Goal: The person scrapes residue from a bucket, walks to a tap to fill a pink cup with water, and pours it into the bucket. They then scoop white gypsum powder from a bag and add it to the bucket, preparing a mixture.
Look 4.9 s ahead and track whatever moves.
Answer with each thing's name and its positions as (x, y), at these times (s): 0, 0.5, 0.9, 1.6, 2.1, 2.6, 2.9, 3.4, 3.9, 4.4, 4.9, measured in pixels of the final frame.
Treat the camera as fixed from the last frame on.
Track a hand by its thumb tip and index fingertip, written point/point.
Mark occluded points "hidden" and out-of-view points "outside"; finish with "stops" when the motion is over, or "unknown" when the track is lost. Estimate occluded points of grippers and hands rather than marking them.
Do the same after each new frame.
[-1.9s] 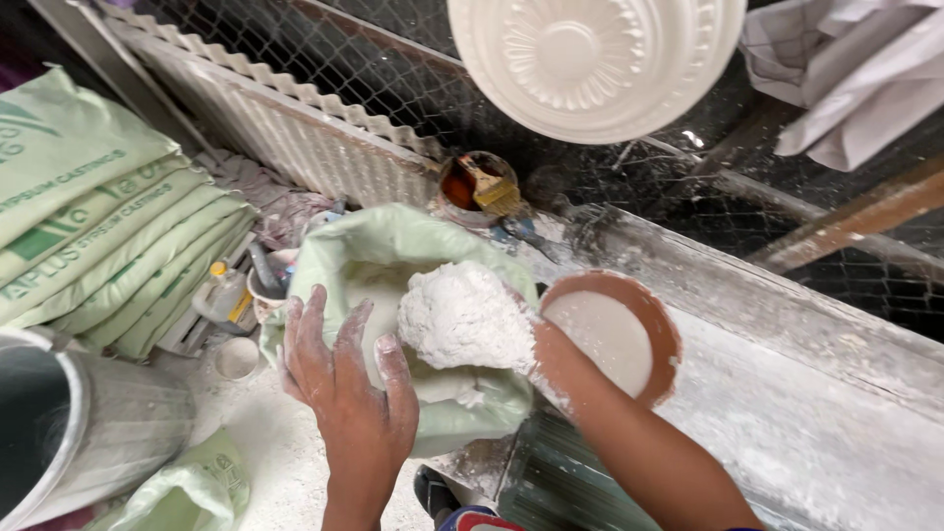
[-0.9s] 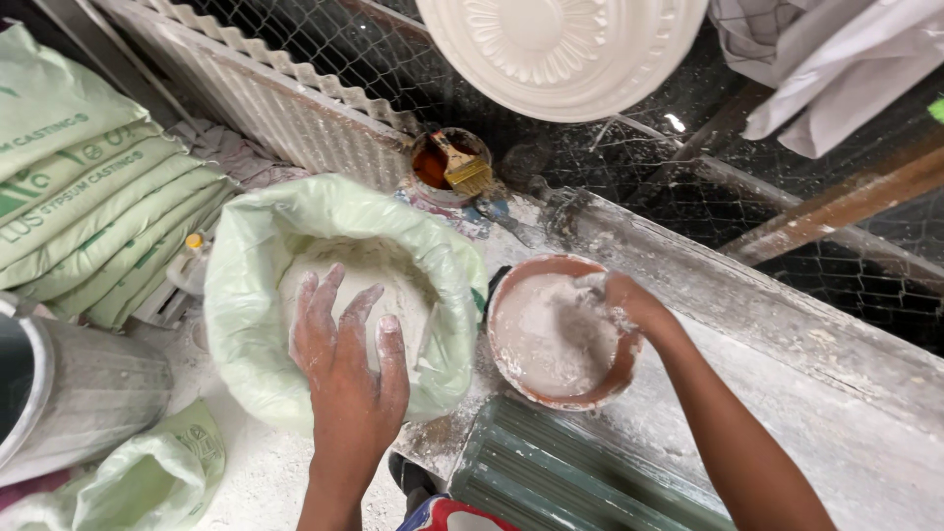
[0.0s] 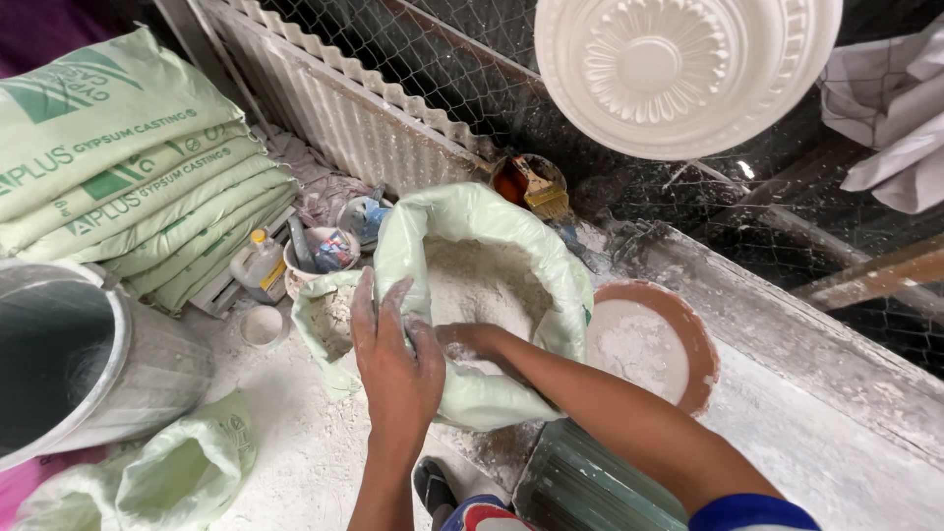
left hand: (416, 328)/(403, 282) (412, 325)/(399, 284) (430, 320)/(412, 280) (485, 334)/(478, 301) (456, 341)/(434, 309) (431, 360)/(403, 306) (440, 361)/(411, 301) (442, 364)/(414, 301) (443, 362)/(422, 299) (443, 353)/(415, 293) (478, 344)/(459, 292)
right hand: (436, 339)/(432, 348) (471, 305)/(455, 310) (503, 289)/(484, 288) (628, 345)/(623, 336) (630, 293)/(619, 270) (484, 336)/(492, 325) (465, 363)/(471, 355) (442, 321)/(439, 313) (484, 320)/(462, 322) (482, 307)/(457, 302) (646, 318)/(634, 297)

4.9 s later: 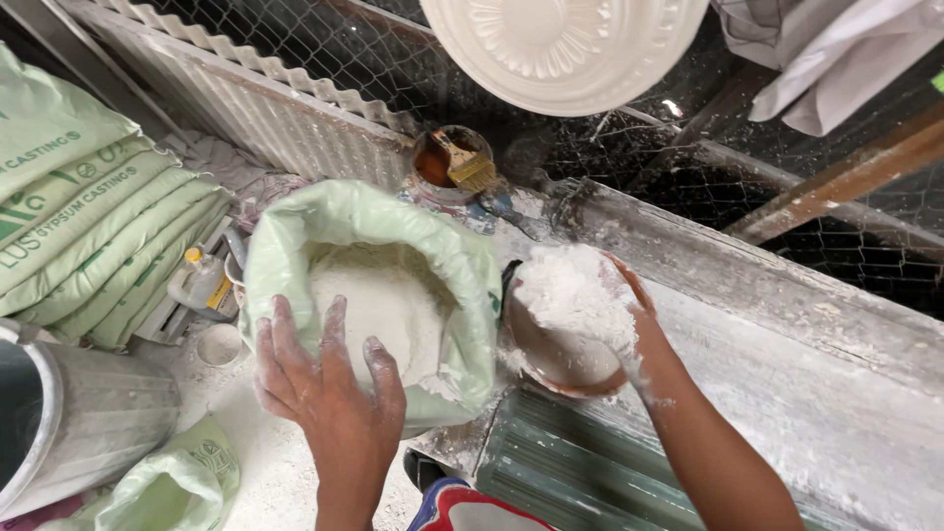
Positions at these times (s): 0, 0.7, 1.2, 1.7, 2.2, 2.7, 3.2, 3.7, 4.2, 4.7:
left hand: (376, 354)/(341, 304) (373, 347)/(340, 308) (337, 371)/(301, 317) (326, 378)/(295, 326) (334, 371)/(303, 318) (336, 363)/(305, 314) (335, 344)/(299, 300) (333, 336)/(293, 296) (341, 342)/(299, 306) (341, 346)/(306, 308)
right hand: (578, 281)/(566, 262) (604, 289)/(593, 277) (379, 324)/(369, 305) (380, 359)/(416, 359) (359, 341)/(379, 343) (374, 310)/(371, 326) (423, 290)/(422, 293) (575, 296)/(583, 301) (579, 319)/(581, 325) (489, 279)/(481, 268)

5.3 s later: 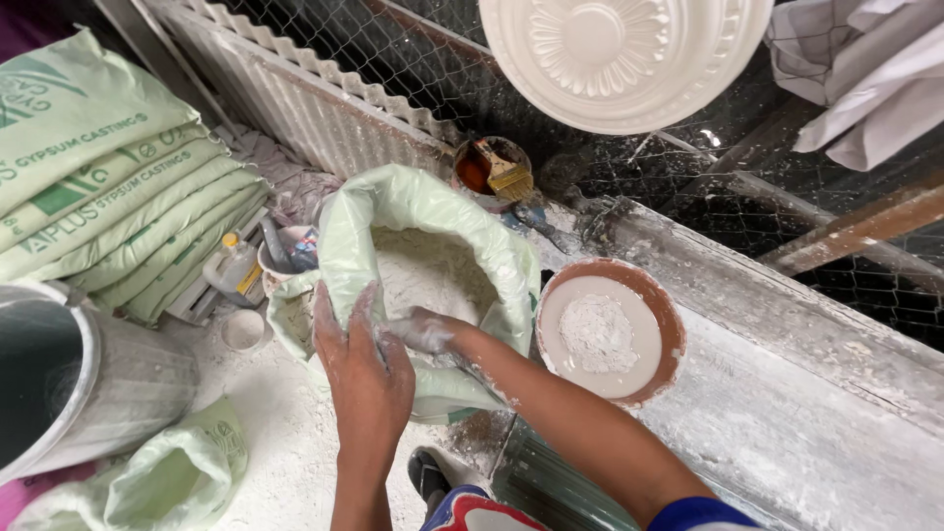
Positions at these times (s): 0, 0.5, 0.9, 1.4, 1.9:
left hand: (390, 341)/(369, 288) (394, 324)/(365, 278) (395, 320)/(369, 277) (378, 296)/(316, 258) (356, 295)/(356, 283)
right hand: (383, 334)/(394, 338) (429, 286)/(429, 291) (606, 293)/(600, 305) (603, 292)/(603, 288) (515, 245)/(531, 228)

